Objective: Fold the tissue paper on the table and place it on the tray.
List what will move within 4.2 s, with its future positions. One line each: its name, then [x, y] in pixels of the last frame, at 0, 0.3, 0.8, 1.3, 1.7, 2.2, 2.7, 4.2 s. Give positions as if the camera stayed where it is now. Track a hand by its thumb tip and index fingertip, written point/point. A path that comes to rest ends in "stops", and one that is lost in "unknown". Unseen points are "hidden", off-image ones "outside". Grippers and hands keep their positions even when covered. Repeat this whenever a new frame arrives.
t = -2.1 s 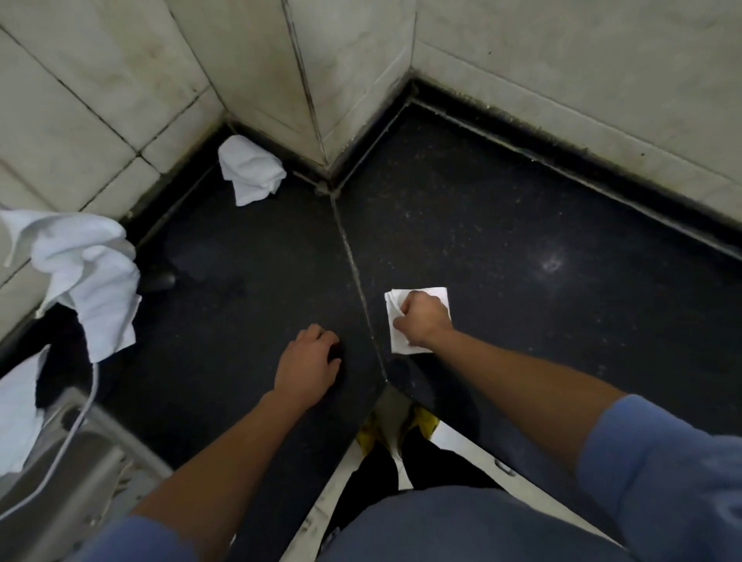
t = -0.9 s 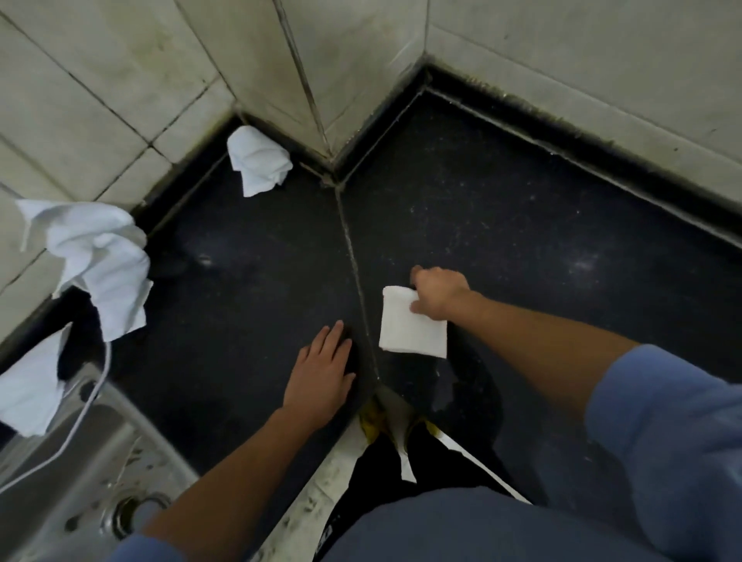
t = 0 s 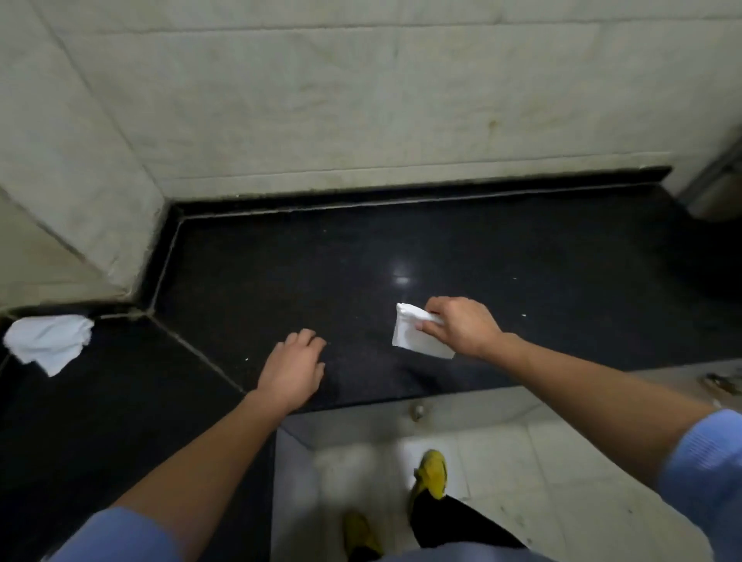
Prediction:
white tissue: [421, 331] [585, 361] outside outside outside outside outside hidden
left hand: [323, 360]/[323, 337] [471, 344]/[473, 323] outside outside outside outside outside [615, 392]/[588, 385]
right hand: [416, 320]/[429, 317] [588, 343]/[593, 338] outside outside outside outside outside [600, 295]/[573, 288]

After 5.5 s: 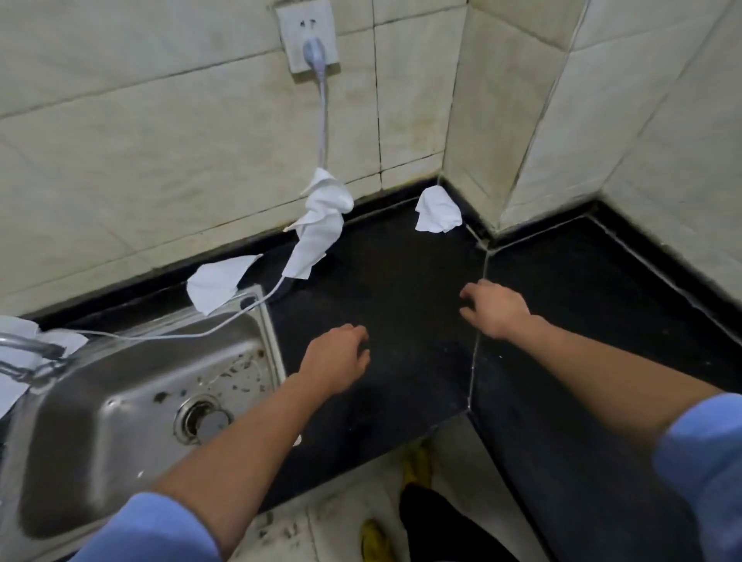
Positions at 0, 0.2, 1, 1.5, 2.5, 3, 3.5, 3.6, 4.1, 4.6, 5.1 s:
white tissue: [438, 211] [438, 211] [419, 218] [412, 313] [415, 289] [433, 345] [425, 350] [436, 347] [452, 351] [456, 348] [452, 336]
left hand: [369, 347]/[366, 338] [357, 319]/[355, 311] [351, 302]/[349, 302] [351, 331]/[352, 328] [394, 283]/[392, 278] [398, 350]/[405, 342] [407, 348]/[397, 348] [414, 359]/[403, 352] [440, 353]/[439, 344] [438, 348]/[430, 343] [405, 309]/[401, 304]
right hand: [461, 309]/[462, 294] [447, 258]/[451, 245] [430, 227]/[435, 229] [422, 349]/[415, 338] [448, 281]/[448, 290] [477, 357]/[482, 354] [458, 306]/[457, 311] [473, 301]/[472, 302] [487, 309]/[484, 310] [507, 314]/[505, 314] [498, 292]/[501, 283]

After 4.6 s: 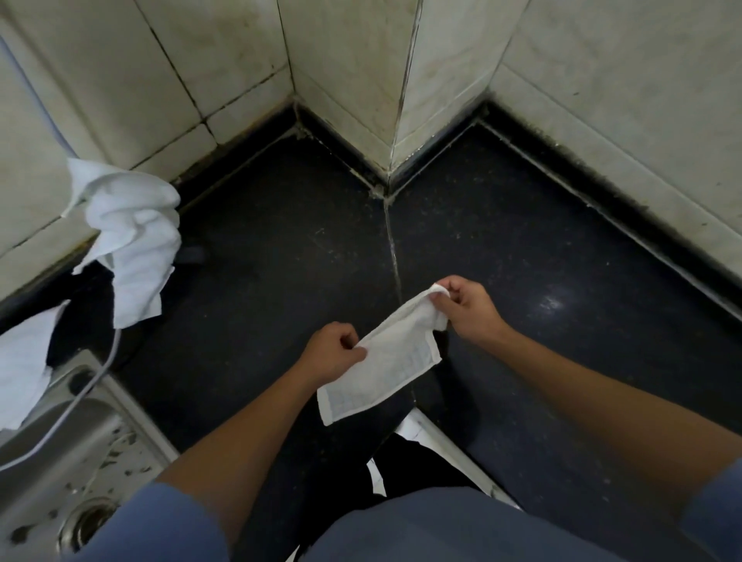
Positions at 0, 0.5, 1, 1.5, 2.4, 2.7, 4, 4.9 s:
white tissue: [386, 357] [377, 335] [355, 327] [358, 324] [365, 330] [361, 330] [327, 338] [331, 337]
left hand: [364, 354]/[354, 355] [310, 320]/[303, 317] [280, 299]/[273, 301] [356, 391]/[350, 372] [301, 324]/[301, 320] [315, 330]/[311, 320] [254, 388]/[251, 371] [304, 384]/[299, 376]
right hand: [432, 293]/[430, 296] [412, 260]/[412, 245] [409, 352]/[399, 331] [419, 363]/[423, 358] [414, 298]/[415, 287] [401, 304]/[398, 292] [316, 331]/[324, 327] [350, 346]/[345, 309]

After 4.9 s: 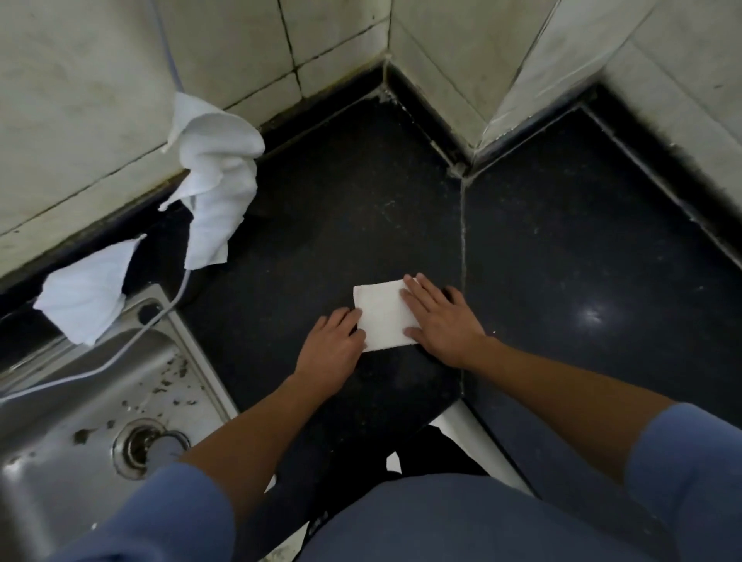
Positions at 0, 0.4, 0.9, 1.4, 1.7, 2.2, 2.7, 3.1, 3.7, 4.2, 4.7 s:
white tissue: [387, 314] [390, 319] [413, 331] outside outside outside hidden hidden hidden hidden hidden
left hand: [354, 355]/[351, 347] [332, 389]/[329, 372] [311, 349]/[306, 334] [470, 429]/[471, 409] outside outside outside unknown
right hand: [406, 327]/[406, 289] [380, 303]/[378, 273] [397, 314]/[405, 307] [636, 495]/[647, 490] outside outside unknown

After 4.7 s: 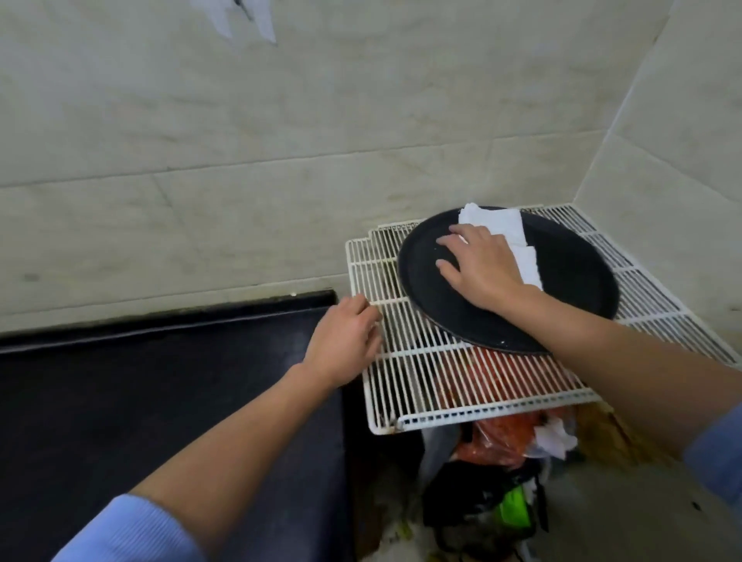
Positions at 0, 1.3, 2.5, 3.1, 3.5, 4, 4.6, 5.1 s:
left hand: [376, 331]/[374, 324] outside unknown
right hand: [440, 259]/[442, 238] outside outside outside outside outside outside outside

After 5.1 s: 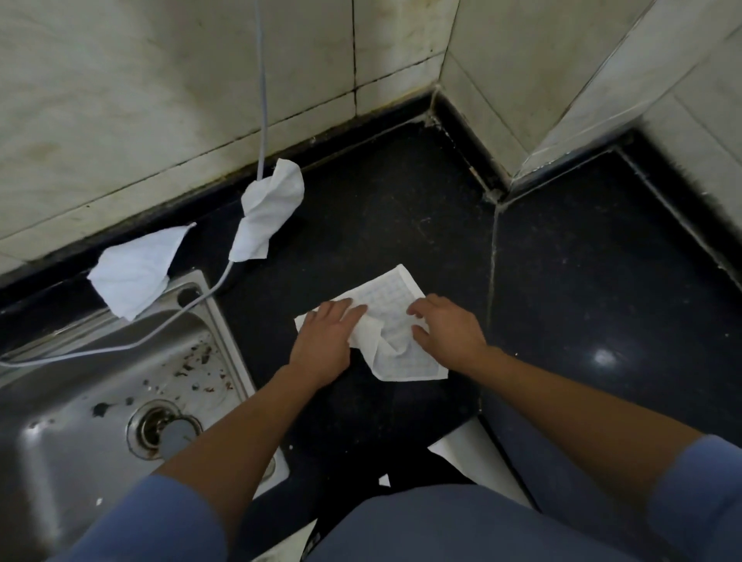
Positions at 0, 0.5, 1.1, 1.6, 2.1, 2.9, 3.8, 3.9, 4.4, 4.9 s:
white tissue: [380, 324] [367, 343] [344, 394] [340, 367] [330, 361] [338, 369] [267, 397] [267, 396] [280, 391] [303, 409]
left hand: [341, 342]/[360, 305] [342, 392]/[325, 400] [323, 440]/[317, 448] [295, 350]/[285, 370] [318, 389]/[313, 394] [300, 404]/[300, 380] [273, 396]/[271, 381] [302, 392]/[300, 369] [311, 397]/[300, 360] [243, 467]/[228, 440]
right hand: [414, 323]/[411, 306] [385, 421]/[385, 374] [439, 395]/[433, 390] [400, 313]/[406, 306] [384, 349]/[386, 348] [403, 324]/[411, 317] [320, 372]/[324, 356] [342, 367]/[334, 346] [346, 353]/[343, 313] [320, 367]/[321, 351]

